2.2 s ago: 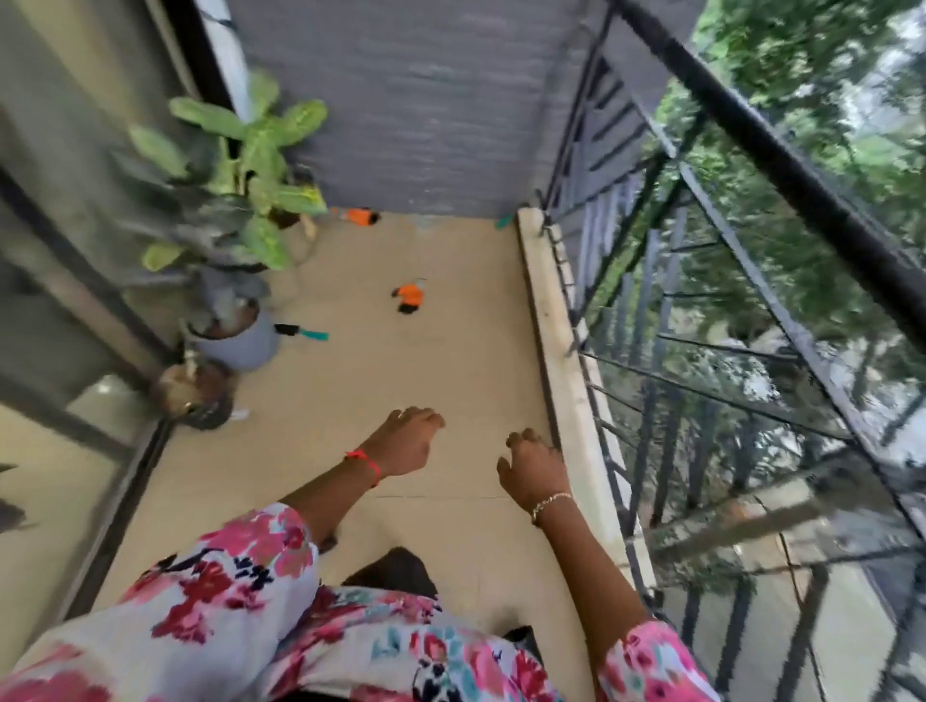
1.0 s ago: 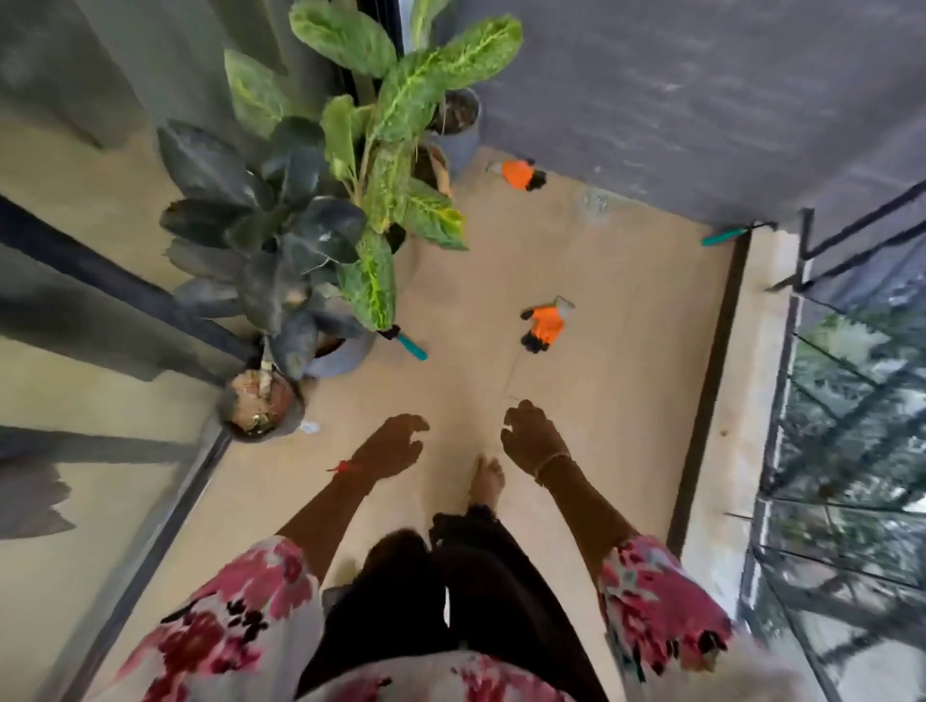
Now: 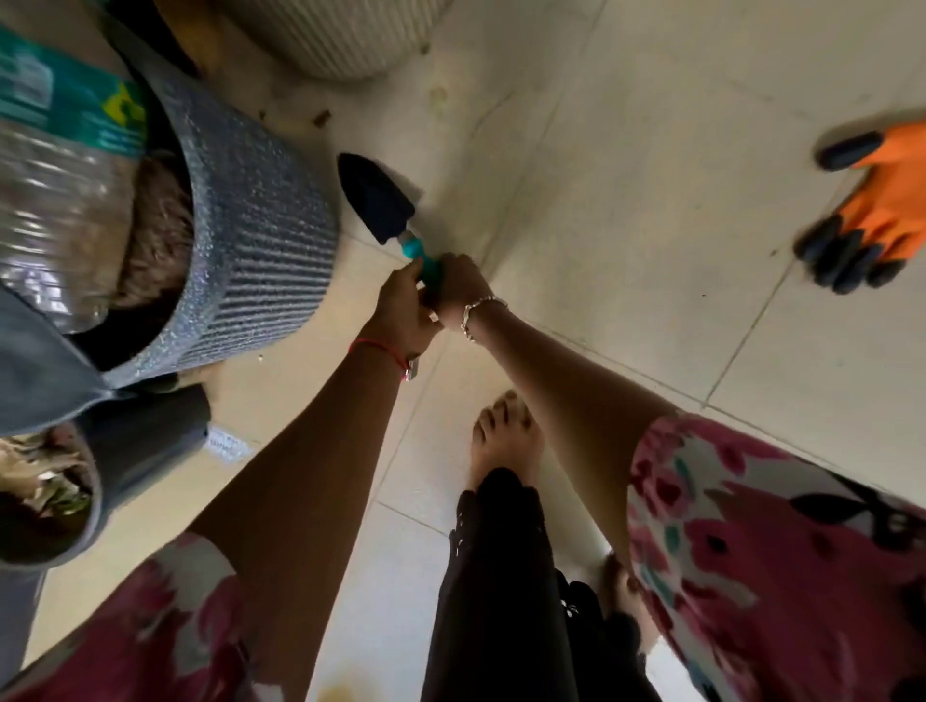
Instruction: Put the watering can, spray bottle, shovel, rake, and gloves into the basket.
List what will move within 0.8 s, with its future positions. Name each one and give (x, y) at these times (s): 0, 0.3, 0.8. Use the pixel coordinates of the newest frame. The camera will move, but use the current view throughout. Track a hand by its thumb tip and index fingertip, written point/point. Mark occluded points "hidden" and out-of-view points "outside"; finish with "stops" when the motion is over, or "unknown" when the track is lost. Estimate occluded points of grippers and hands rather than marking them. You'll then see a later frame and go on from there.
black trowel with teal handle: (404, 236) (495, 273) hidden
left hand: (413, 261)/(427, 263) (497, 315)/(523, 309) unknown
right hand: (426, 288)/(435, 269) (508, 334)/(519, 334) unknown

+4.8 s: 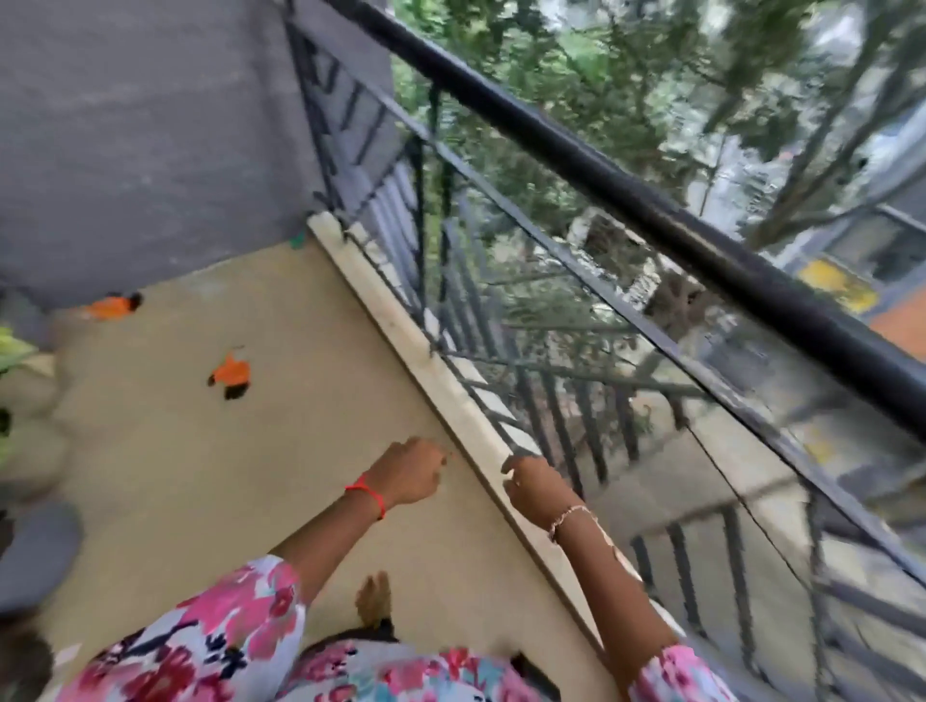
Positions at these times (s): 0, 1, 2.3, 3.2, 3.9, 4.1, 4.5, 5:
hand rake with teal handle: (301, 237) (301, 237) (299, 229) (234, 126) (277, 79) (302, 126) (273, 261) (348, 596)
left hand: (437, 467)/(443, 456) (267, 202)/(265, 212) (264, 247)/(264, 244) (208, 118)/(211, 120) (250, 79)/(251, 69) (277, 123)/(289, 123) (295, 291)/(315, 295) (392, 622)/(400, 640)
right hand: (511, 479)/(503, 471) (317, 176)/(315, 181) (288, 287)/(297, 293) (215, 123)/(216, 124) (245, 79)/(250, 76) (267, 129)/(268, 115) (264, 273)/(268, 264) (359, 602)/(388, 628)

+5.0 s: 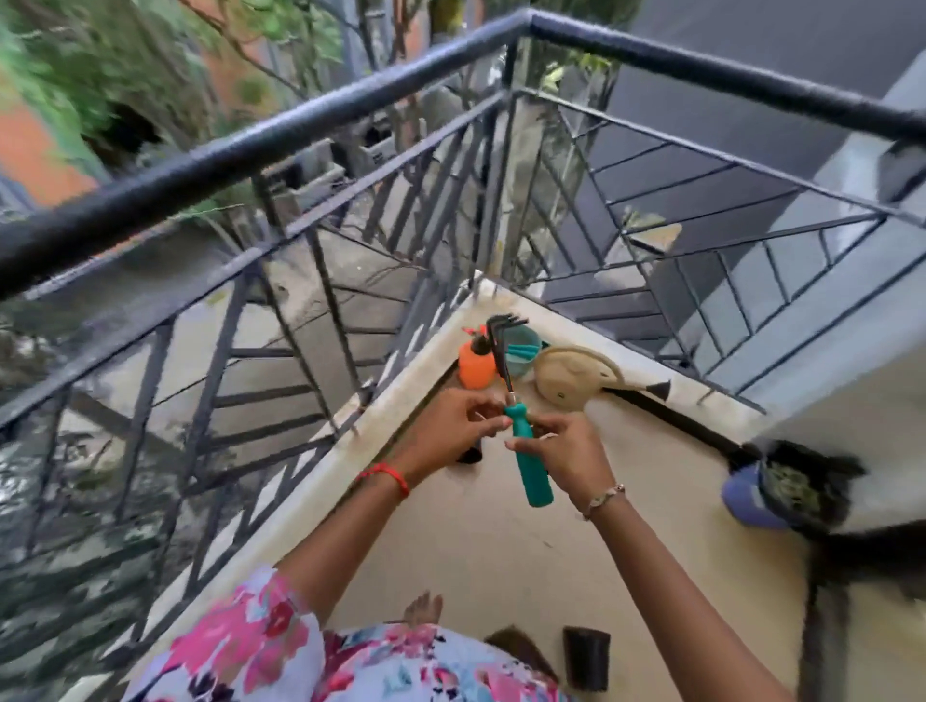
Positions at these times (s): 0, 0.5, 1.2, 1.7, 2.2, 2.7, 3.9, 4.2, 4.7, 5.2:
hand rake with teal handle: (515, 405) (619, 277) (545, 284) (506, 332) (516, 307) hidden hidden hidden hidden hidden
left hand: (503, 422)/(510, 415) (571, 317)/(577, 319) (534, 320)/(537, 324) (523, 345)/(525, 350) (525, 312)/(528, 314) (529, 249)/(527, 254) outside outside outside outside
right hand: (504, 441)/(508, 421) (607, 318)/(611, 323) (550, 311)/(554, 315) (515, 348)/(512, 344) (533, 325)/(532, 332) (546, 268)/(538, 283) (593, 642)/(586, 646) outside outside outside

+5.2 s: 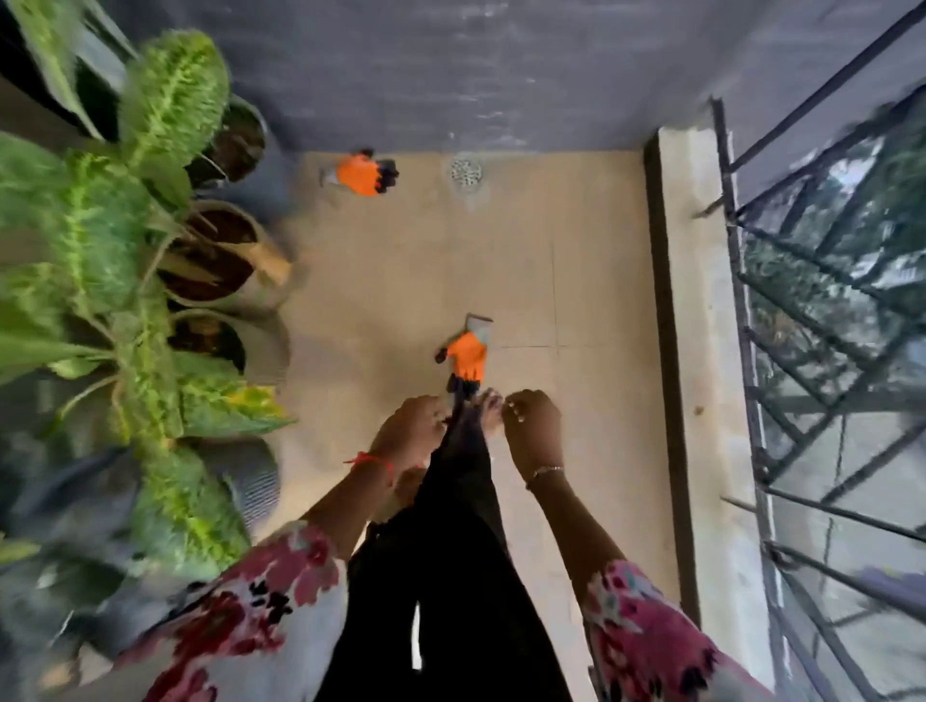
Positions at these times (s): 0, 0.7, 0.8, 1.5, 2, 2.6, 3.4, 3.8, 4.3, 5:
orange and black glove: (466, 355) (470, 358) (465, 359) (401, 272) (348, 217) (348, 238) (335, 110) outside outside (865, 30)
orange and black glove: (360, 174) (360, 174) (360, 174) (360, 174) (360, 174) (355, 175) (315, 16) outside outside outside
left hand: (434, 429)/(440, 423) (460, 337)/(464, 347) (454, 337)/(458, 348) (389, 236)/(401, 251) (330, 201)/(335, 193) (356, 260)/(351, 258) (295, 75)/(303, 80) outside unknown
right hand: (511, 412)/(506, 414) (468, 349)/(493, 352) (468, 356)/(491, 353) (424, 258)/(403, 257) (400, 190)/(387, 175) (349, 180)/(366, 148) (336, 5)/outside outside outside unknown

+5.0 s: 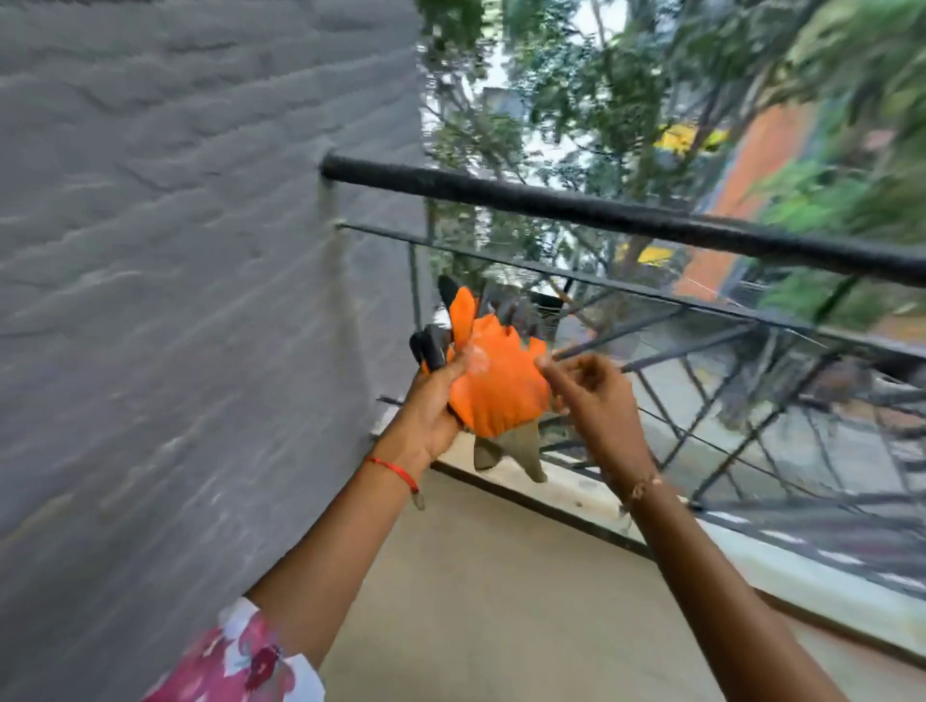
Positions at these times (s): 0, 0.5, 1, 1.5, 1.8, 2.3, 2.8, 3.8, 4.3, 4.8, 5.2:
orange and black glove: (485, 446) (803, 392) outside outside outside outside outside outside outside outside outside
orange and black glove: (499, 379) outside outside outside outside outside outside outside outside outside outside
left hand: (481, 354)/(486, 336) (889, 321)/(923, 330) outside outside outside outside outside outside unknown
right hand: (532, 360)/(554, 376) outside outside outside outside outside unknown

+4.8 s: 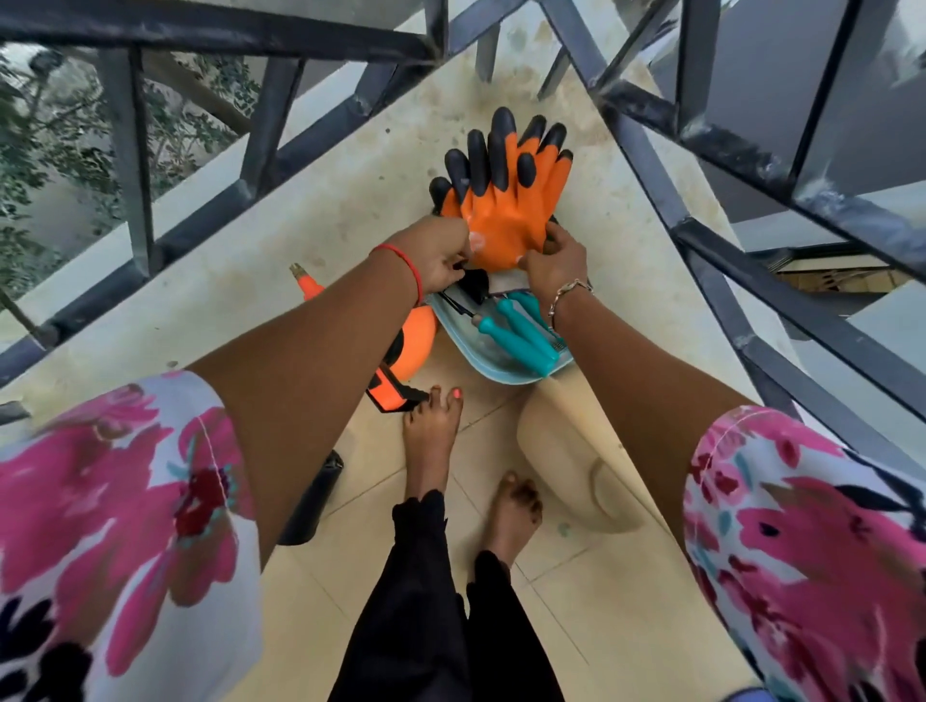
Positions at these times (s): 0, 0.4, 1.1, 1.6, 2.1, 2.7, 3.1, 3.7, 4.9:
small black plastic pot: (308, 501) (308, 501) (308, 501) (308, 501) (308, 501) (287, 507) (260, 483) (268, 402) hidden
left hand: (423, 380)/(421, 364) (421, 382)/(415, 361) (443, 394)/(437, 389) (526, 410)/(549, 381) (305, 648)/(311, 619) (271, 613)/(276, 595) (254, 567)/(251, 534) (294, 612)/(301, 590) outside
right hand: (524, 262)/(537, 229) (528, 286)/(528, 281) (517, 296)/(524, 282) (521, 406)/(518, 387) (364, 617)/(397, 558) (299, 533)/(294, 487) (310, 507)/(295, 500) (333, 496)/(338, 481) outside

